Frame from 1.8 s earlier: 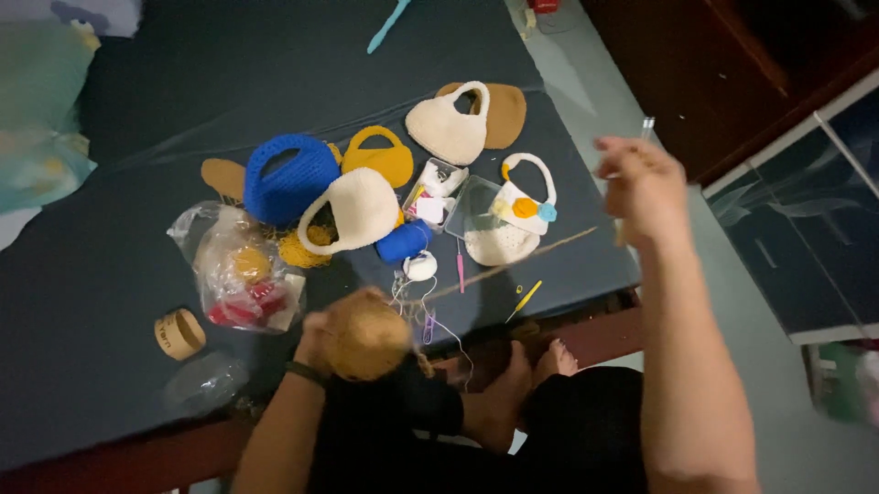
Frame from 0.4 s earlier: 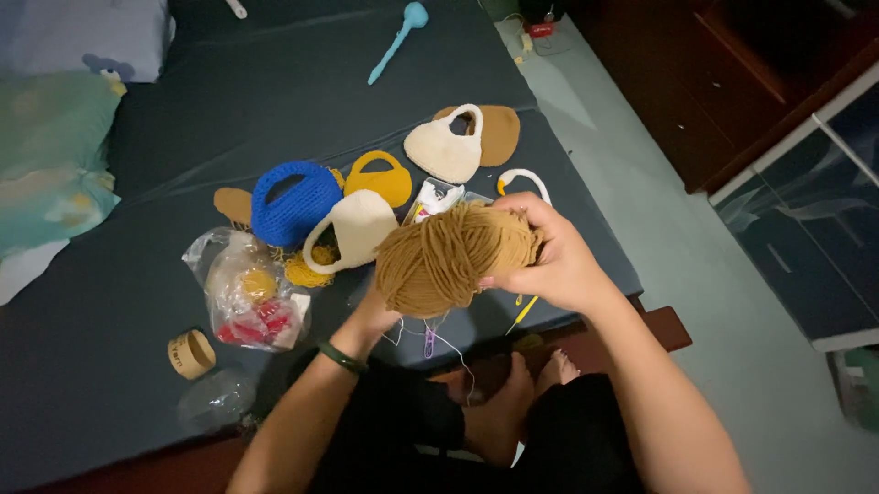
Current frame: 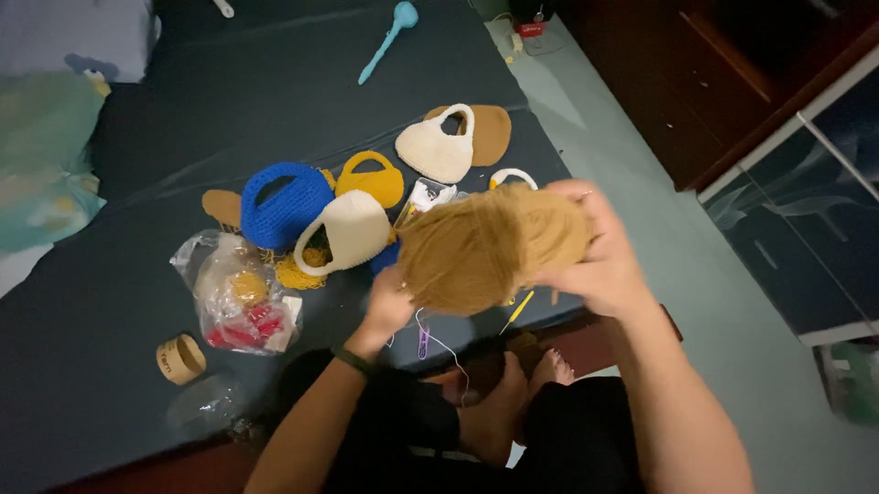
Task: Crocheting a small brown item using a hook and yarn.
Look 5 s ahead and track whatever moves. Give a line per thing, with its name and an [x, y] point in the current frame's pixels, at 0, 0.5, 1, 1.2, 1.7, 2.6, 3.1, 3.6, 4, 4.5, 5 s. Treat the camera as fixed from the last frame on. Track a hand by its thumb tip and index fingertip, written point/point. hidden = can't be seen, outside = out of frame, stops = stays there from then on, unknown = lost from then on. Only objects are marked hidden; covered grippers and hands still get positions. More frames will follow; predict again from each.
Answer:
brown yarn skein: [492, 248] [769, 178] [630, 186] [512, 210] [411, 289] [334, 248] [324, 287] [277, 242] [255, 242] [355, 243] [487, 294]
yellow-handled crochet hook: [556, 285] [729, 274] [666, 262] [631, 264] [551, 267] [742, 279] [759, 280] [765, 281] [774, 283] [721, 255] hidden
left hand: [425, 272]/[427, 263] [282, 316]/[285, 305] [201, 337]/[206, 324] [318, 281]/[346, 274] [399, 318]/[381, 254] [303, 261]/[327, 235] [306, 305]/[301, 260] [273, 272]/[244, 262] [253, 256]/[228, 263] [334, 264]/[346, 240] [461, 322]/[446, 292]
right hand: [527, 278]/[550, 196] [728, 243]/[747, 189] [641, 218]/[677, 166] [529, 241]/[546, 183] [523, 284]/[515, 221] [727, 276]/[738, 277] [750, 279]/[762, 283] [754, 282]/[763, 282] [760, 287]/[766, 282] [710, 262]/[715, 256] [513, 296]/[510, 253]

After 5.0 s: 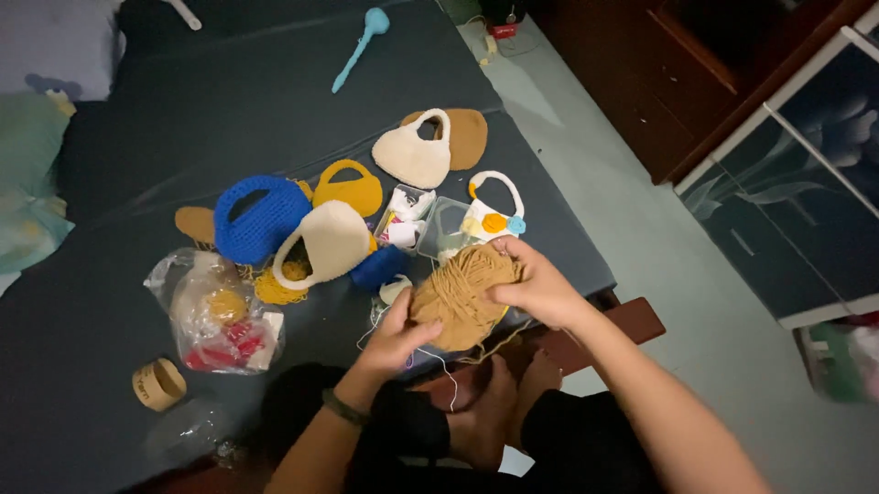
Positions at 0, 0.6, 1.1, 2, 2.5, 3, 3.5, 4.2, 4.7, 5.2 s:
brown yarn skein: [464, 295] [542, 236] [553, 207] [446, 246] [466, 254] [482, 201] [448, 234] [486, 217] [491, 225] [474, 213]
yellow-handled crochet hook: hidden hidden [620, 214] [527, 252] [540, 236] [556, 237] [533, 249] [556, 236] [564, 238] [558, 219]
left hand: [441, 325]/[424, 296] [69, 336]/[60, 346] [95, 362]/[80, 365] [470, 290]/[458, 255] [340, 234]/[350, 233] [304, 302]/[314, 295] [450, 276]/[445, 257] [303, 255]/[320, 255] [268, 302]/[277, 296] [387, 310]/[373, 279]
right hand: [490, 295]/[484, 252] [563, 249]/[574, 203] [579, 217]/[601, 189] [487, 251]/[504, 218] [496, 258]/[513, 222] [510, 215]/[541, 206] [494, 234]/[512, 216] [512, 219]/[537, 213] [539, 209]/[553, 199] [505, 223]/[536, 197]

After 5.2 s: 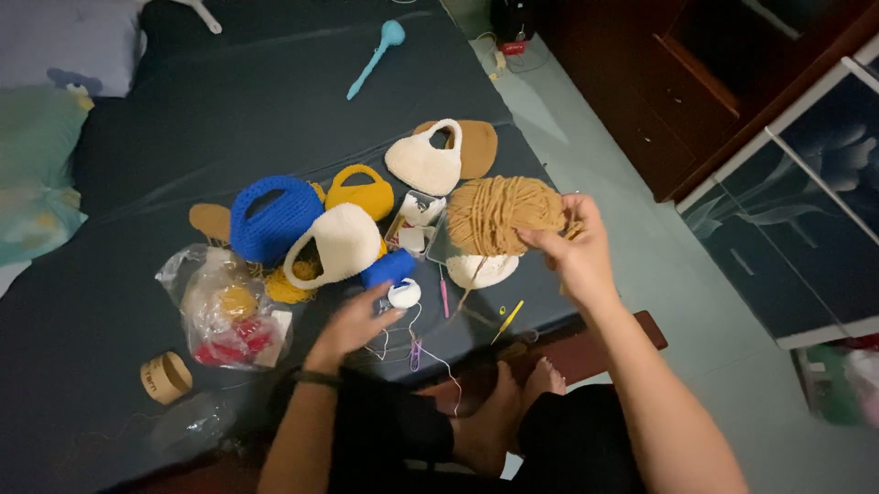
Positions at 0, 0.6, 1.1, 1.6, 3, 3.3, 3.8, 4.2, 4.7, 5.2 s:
brown yarn skein: [505, 215] [404, 228] [318, 317] [305, 338] stops
yellow-handled crochet hook: [573, 231] [584, 243] [752, 290] [566, 305] [524, 332] [512, 329] [507, 331] [495, 336] stops
small brown crochet piece: hidden hidden hidden hidden [482, 343] [485, 337] [476, 338] [466, 333] stops
left hand: [397, 315]/[384, 284] [382, 227]/[370, 217] [318, 322]/[303, 305] [378, 315]/[372, 302] [477, 332]/[479, 312] [482, 347]/[477, 310] [466, 347]/[466, 309] [454, 341]/[456, 327] [452, 338]/[449, 302] [454, 336]/[449, 310]
right hand: [521, 233]/[552, 209] [537, 237]/[551, 211] [749, 248]/[735, 248] [570, 253]/[521, 259] [508, 342]/[494, 342] [506, 338]/[488, 330] [508, 341]/[484, 334] [531, 344]/[480, 331] stops

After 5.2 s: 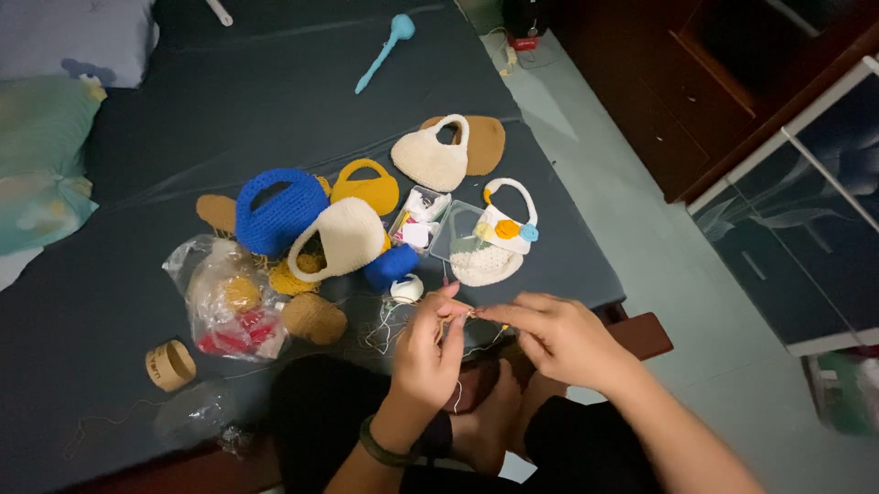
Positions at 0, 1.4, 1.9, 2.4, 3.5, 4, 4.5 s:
small brown crochet piece: [468, 314] [475, 302] [475, 301] [474, 300] stops
left hand: [460, 321]/[456, 295] [467, 301]/[453, 270] [464, 300]/[449, 270] stops
right hand: [532, 334]/[483, 316] [522, 315]/[487, 296] [522, 316]/[489, 299] [523, 320]/[486, 302] [515, 322]/[481, 297] stops

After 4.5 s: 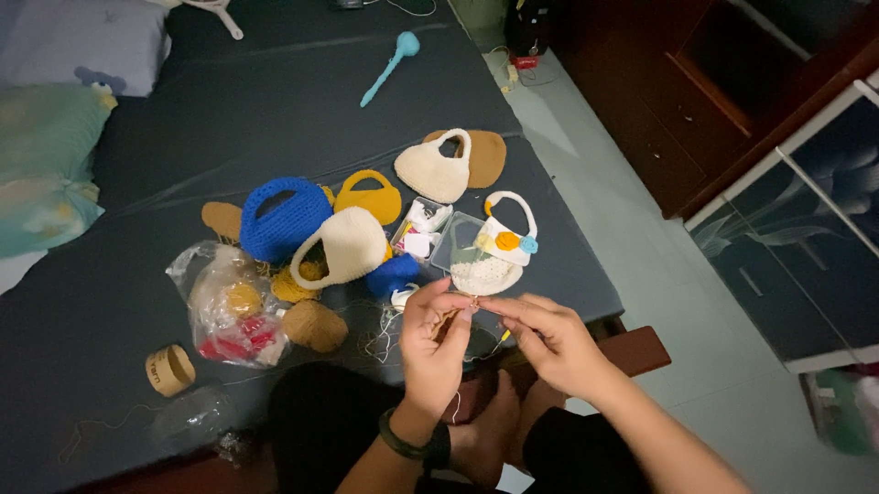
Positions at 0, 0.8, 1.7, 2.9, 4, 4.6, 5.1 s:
left hand: [471, 316]/[450, 284] [474, 317]/[460, 281] [457, 314]/[459, 276] [475, 322]/[457, 280] [477, 322]/[454, 265] [463, 320]/[457, 270] [471, 327]/[467, 277]

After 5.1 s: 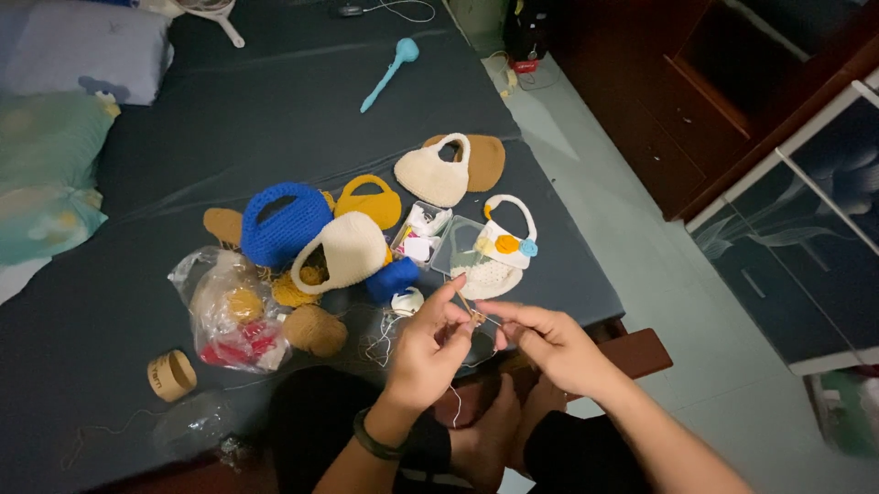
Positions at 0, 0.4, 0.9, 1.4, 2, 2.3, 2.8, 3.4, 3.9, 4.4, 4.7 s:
left hand: [470, 330]/[465, 280] [474, 331]/[471, 285] [473, 333]/[473, 287] [473, 333]/[469, 285] [461, 336]/[470, 283] [459, 334]/[469, 286] [477, 343]/[481, 292] [469, 332]/[479, 306] [464, 334]/[472, 301] [460, 334]/[468, 291] [470, 330]/[472, 293]
right hand: [517, 334]/[480, 309] [517, 339]/[477, 322] [511, 339]/[483, 319] [507, 333]/[504, 305] [513, 338]/[511, 310] [519, 343]/[506, 319] [510, 334]/[485, 320] stops

